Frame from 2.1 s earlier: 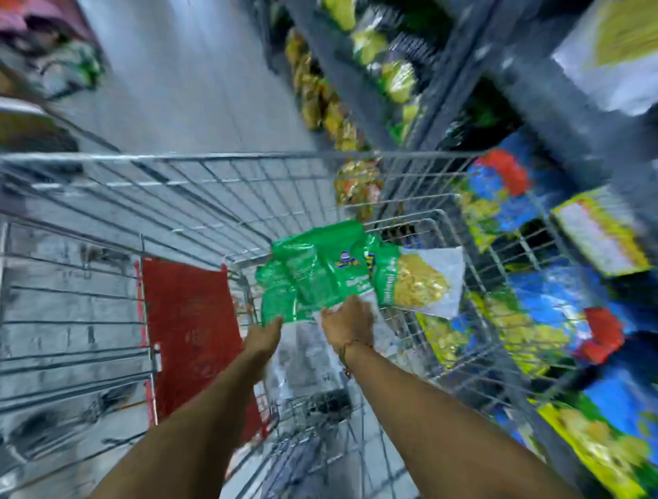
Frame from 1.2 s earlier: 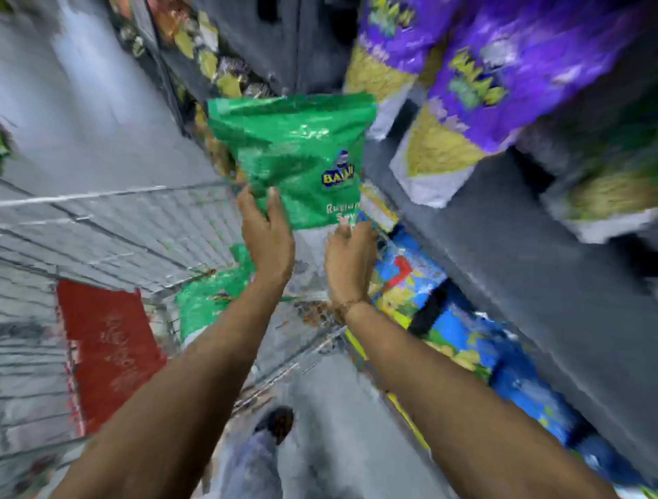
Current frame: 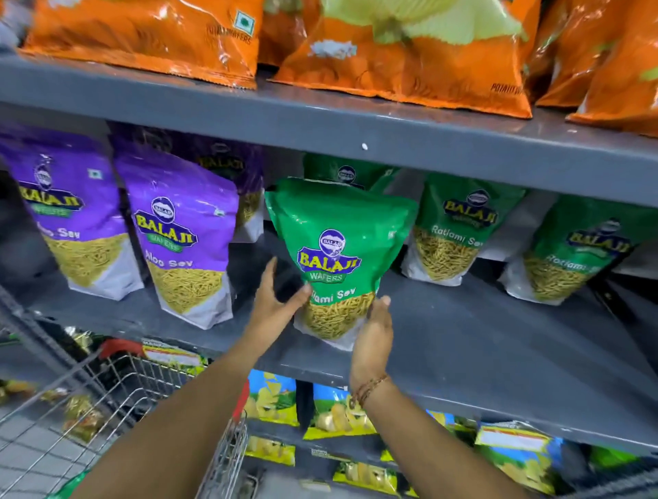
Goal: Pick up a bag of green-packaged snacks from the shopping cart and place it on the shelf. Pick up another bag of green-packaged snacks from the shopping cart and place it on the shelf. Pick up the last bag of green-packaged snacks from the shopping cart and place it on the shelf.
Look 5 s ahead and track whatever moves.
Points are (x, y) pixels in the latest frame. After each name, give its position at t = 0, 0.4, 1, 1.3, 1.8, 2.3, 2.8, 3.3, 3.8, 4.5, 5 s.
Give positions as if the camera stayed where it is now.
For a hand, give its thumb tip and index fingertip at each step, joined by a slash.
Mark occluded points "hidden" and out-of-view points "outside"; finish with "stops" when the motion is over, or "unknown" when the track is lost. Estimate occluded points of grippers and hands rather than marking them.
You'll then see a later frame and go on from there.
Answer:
green Balaji snack bag: outside outside (110, 491) (85, 481) (159, 355) (527, 309) (521, 289) (506, 296) (508, 291) hidden hidden
green Balaji snack bag: (70, 487) (70, 487) (70, 487) (70, 487) (70, 487) (70, 487) (70, 487) (70, 487) (70, 487) (70, 487) outside
left hand: (309, 291)/(299, 269) (214, 318)/(227, 327) outside/(150, 486) outside/(119, 488) (173, 376)/(152, 355) (464, 275)/(463, 271) (458, 268)/(471, 279) (464, 287)/(452, 284) (486, 313)/(465, 287) outside outside
right hand: (380, 295)/(359, 293) (296, 340)/(287, 348) (113, 471)/(121, 447) (110, 444)/(117, 435) (258, 349)/(248, 361) (543, 319)/(537, 301) (506, 321)/(516, 318) (588, 331)/(551, 335) (560, 318)/(522, 316) outside outside

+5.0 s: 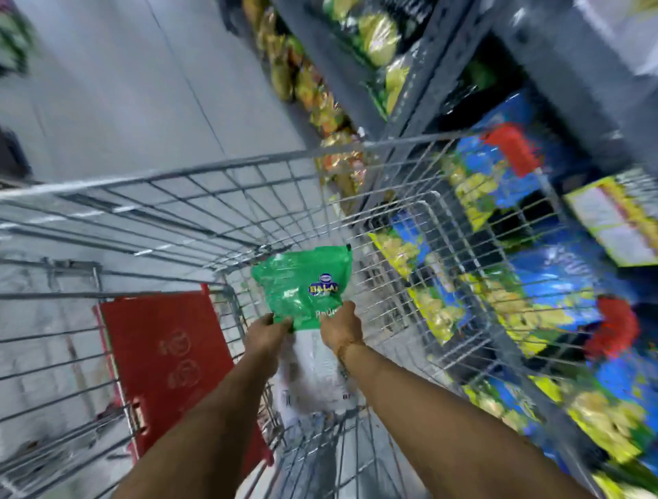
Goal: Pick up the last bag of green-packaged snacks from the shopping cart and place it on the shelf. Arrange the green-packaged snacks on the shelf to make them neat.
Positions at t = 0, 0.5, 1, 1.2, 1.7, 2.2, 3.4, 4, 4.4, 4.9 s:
green Balaji snack bag: (308, 325) outside hidden hidden hidden hidden hidden hidden hidden hidden
left hand: (296, 316)/(297, 318) outside unknown
right hand: (328, 311)/(343, 305) outside unknown

